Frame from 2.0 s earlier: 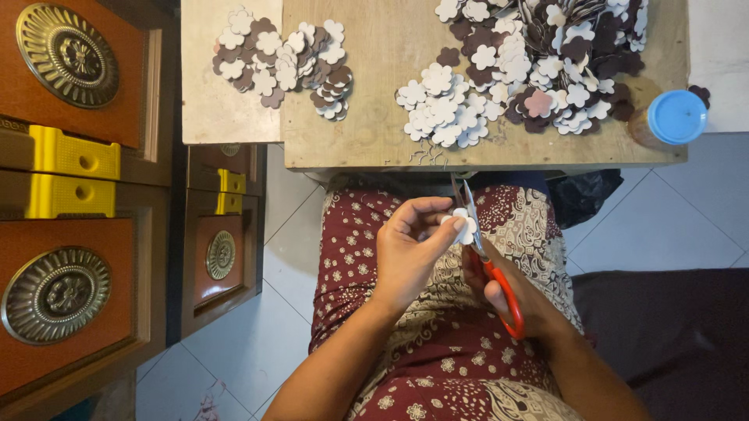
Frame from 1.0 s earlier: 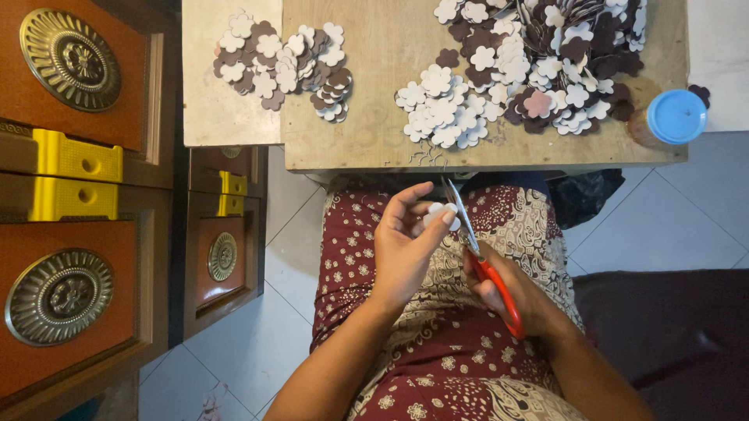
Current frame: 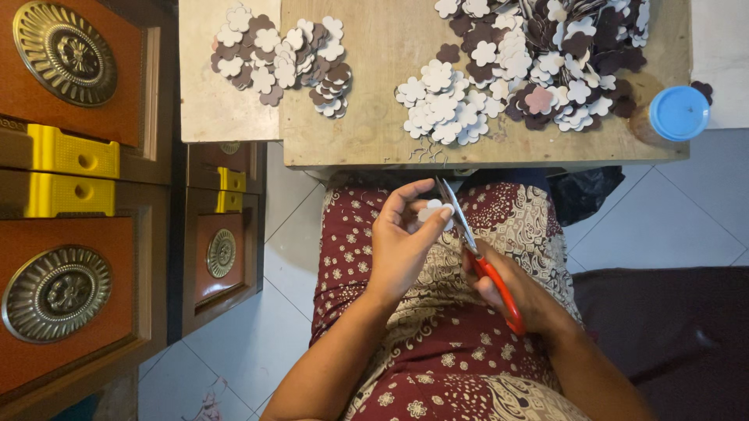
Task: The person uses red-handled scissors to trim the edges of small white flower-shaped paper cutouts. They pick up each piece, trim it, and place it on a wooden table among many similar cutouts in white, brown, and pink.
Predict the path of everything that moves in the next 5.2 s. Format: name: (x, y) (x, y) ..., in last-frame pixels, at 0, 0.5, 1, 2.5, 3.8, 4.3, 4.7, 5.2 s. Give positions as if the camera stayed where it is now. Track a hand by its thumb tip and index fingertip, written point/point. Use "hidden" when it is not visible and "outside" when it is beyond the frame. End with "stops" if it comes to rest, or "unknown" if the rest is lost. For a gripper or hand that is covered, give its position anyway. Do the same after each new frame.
red-handled scissors: (476, 254) (477, 253) (477, 254) (488, 245) (491, 248) stops
white paper flower cutout: (435, 215) (437, 203) (438, 206) (448, 203) (448, 198) stops
left hand: (445, 213)/(431, 185) (445, 211)/(437, 193) (446, 215)/(437, 202) (451, 206)/(447, 186) (449, 200)/(442, 177) (451, 199)/(446, 179) (451, 199)/(444, 177) (450, 199)/(438, 171)
right hand: (487, 281)/(464, 271) (482, 282)/(457, 256) (484, 280)/(459, 259) (497, 274)/(466, 243) (506, 277)/(470, 253) (509, 276)/(477, 258) (508, 278)/(483, 267) (512, 277)/(486, 268)

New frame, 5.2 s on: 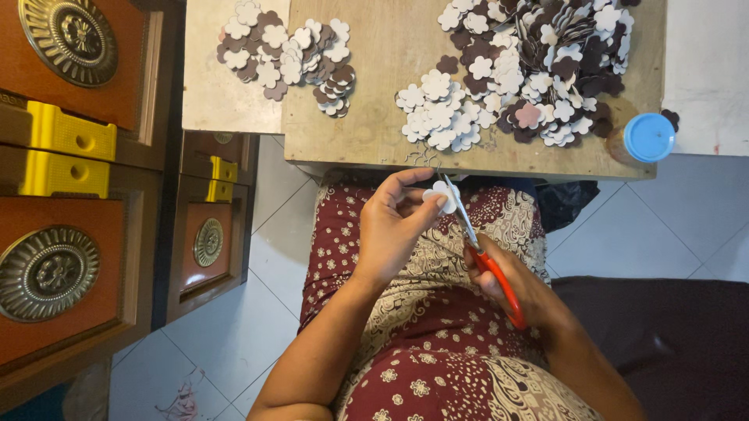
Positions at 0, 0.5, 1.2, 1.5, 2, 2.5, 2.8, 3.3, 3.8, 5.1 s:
white paper flower cutout: (441, 196) (440, 196) (453, 199) (462, 203) (463, 205) (464, 213) (459, 212) (450, 211) (438, 204) (442, 194)
left hand: (441, 200)/(430, 173) (434, 196)/(422, 168) (452, 204)/(446, 181) (463, 211)/(457, 194) (464, 211)/(458, 197) (462, 210)/(460, 201) (456, 209)/(454, 198) (448, 203)/(444, 190) (435, 195)/(432, 181) (447, 202)/(440, 181)
right hand: (496, 278)/(471, 269) (488, 281)/(474, 273) (494, 272)/(462, 253) (498, 271)/(455, 243) (489, 271)/(460, 254) (493, 275)/(459, 239) (495, 277)/(461, 244) (495, 277)/(469, 263) (489, 275)/(468, 266) (486, 268)/(463, 258)

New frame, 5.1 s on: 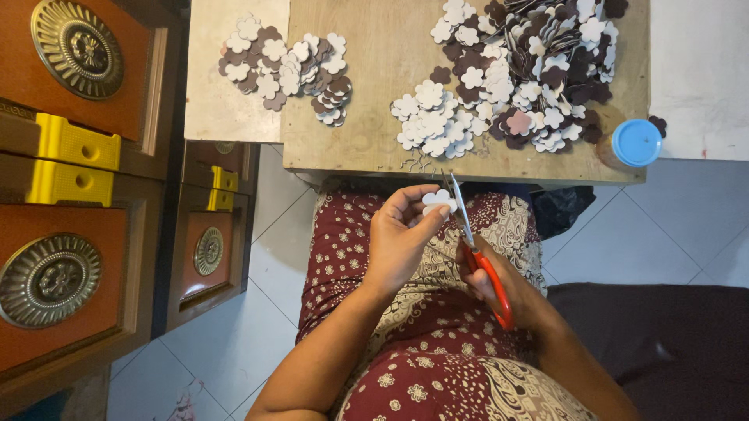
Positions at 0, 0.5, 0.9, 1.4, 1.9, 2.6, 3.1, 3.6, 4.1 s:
right hand: (482, 274)/(460, 265) (482, 277)/(461, 269) (480, 277)/(463, 270) (481, 274)/(452, 245) (488, 279)/(467, 271) (485, 281)/(461, 267) (485, 279)/(462, 267) (487, 279)/(470, 274) (492, 276)/(459, 263)

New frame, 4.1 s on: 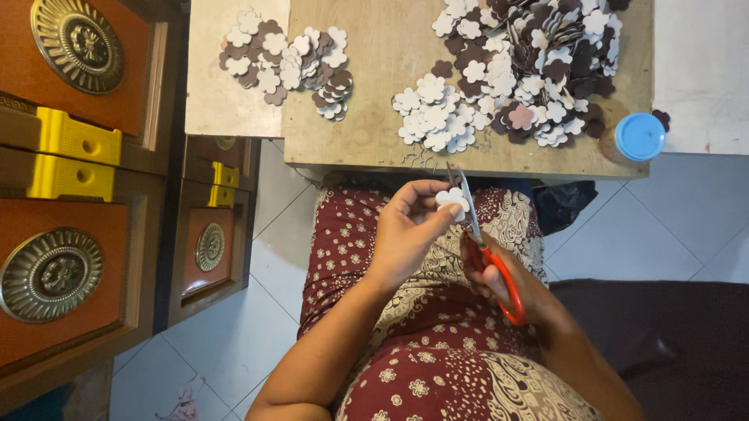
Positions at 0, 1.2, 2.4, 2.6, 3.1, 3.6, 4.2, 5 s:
red-handled scissors: (482, 246) (489, 233) (443, 243) (450, 236) (457, 223) (436, 218) (431, 221) (449, 233)
small stack of brown and white flower cutouts: (334, 94) (334, 94) (342, 88) (351, 93) (362, 135) hidden hidden (352, 141)
left hand: (453, 209)/(447, 188) (441, 198)/(436, 189) (353, 88)/(350, 72) (361, 89)/(354, 74) (378, 139)/(373, 125) (364, 100)/(363, 82) (373, 111)/(369, 97) (411, 194)/(409, 182)
right hand: (494, 272)/(460, 259) (491, 251)/(472, 255) (443, 265)/(451, 239) (447, 262)/(461, 247) (451, 238)/(454, 232) (430, 224)/(425, 233) (424, 228)/(420, 236) (463, 262)/(430, 244)

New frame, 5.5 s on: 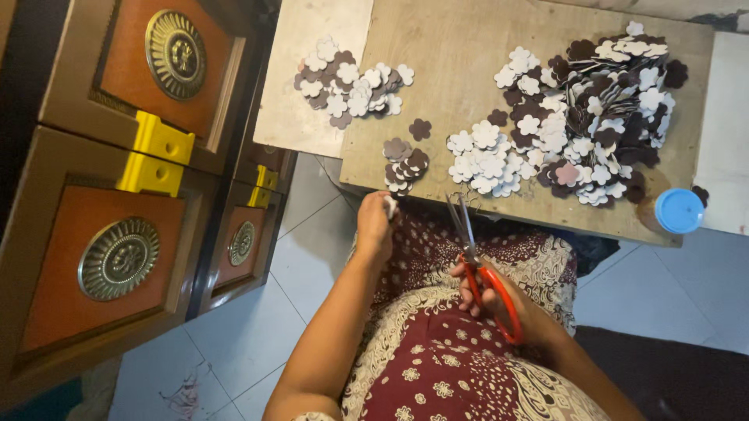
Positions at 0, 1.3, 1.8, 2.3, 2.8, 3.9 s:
red-handled scissors: (474, 262) (494, 277) (497, 282) stops
white paper flower cutout: (390, 207) (461, 235) (463, 238) (462, 237) (460, 230) (458, 231)
left hand: (387, 192)/(392, 180) (464, 237)/(459, 217) (468, 241)/(463, 221) (466, 240)/(461, 220) (470, 235)/(460, 209) (463, 238)/(448, 207)
right hand: (493, 291)/(456, 276) (503, 316)/(474, 269) (509, 321)/(482, 278) (520, 324)/(488, 301) (510, 318)/(483, 296) (513, 321)/(486, 302)

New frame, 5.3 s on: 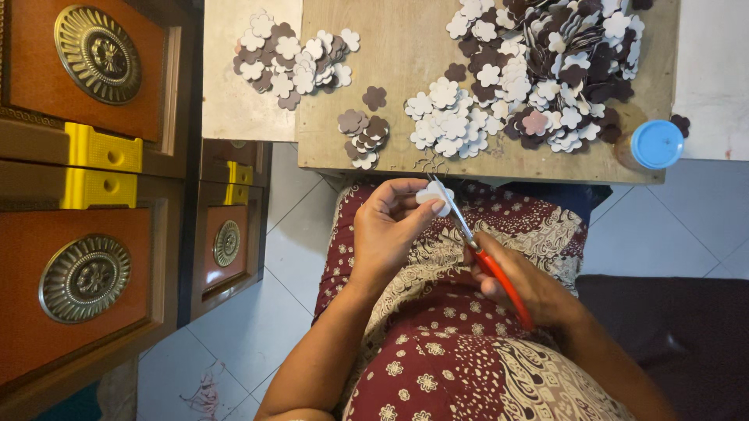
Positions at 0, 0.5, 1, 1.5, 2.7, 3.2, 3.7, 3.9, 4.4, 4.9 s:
red-handled scissors: (476, 249) (478, 251) (474, 246) (472, 232) (479, 236) (481, 238) (479, 242) stops
white paper flower cutout: (435, 198) (433, 198) (436, 196) (445, 193) (457, 198) (458, 205) (447, 207) (446, 207) (441, 210) (437, 208)
left hand: (436, 204)/(426, 186) (431, 203)/(415, 180) (437, 201)/(428, 178) (434, 182)/(435, 178) (453, 197)/(450, 191) (457, 199)/(454, 190) (444, 200)/(443, 187) (445, 202)/(437, 180) stops
right hand: (492, 284)/(469, 263) (493, 283)/(473, 270) (486, 277)/(461, 259) (491, 266)/(455, 249) (486, 275)/(465, 249) (489, 276)/(458, 234) (492, 281)/(467, 256) (490, 280)/(469, 256) (492, 281)/(462, 241) (492, 283)/(470, 225)

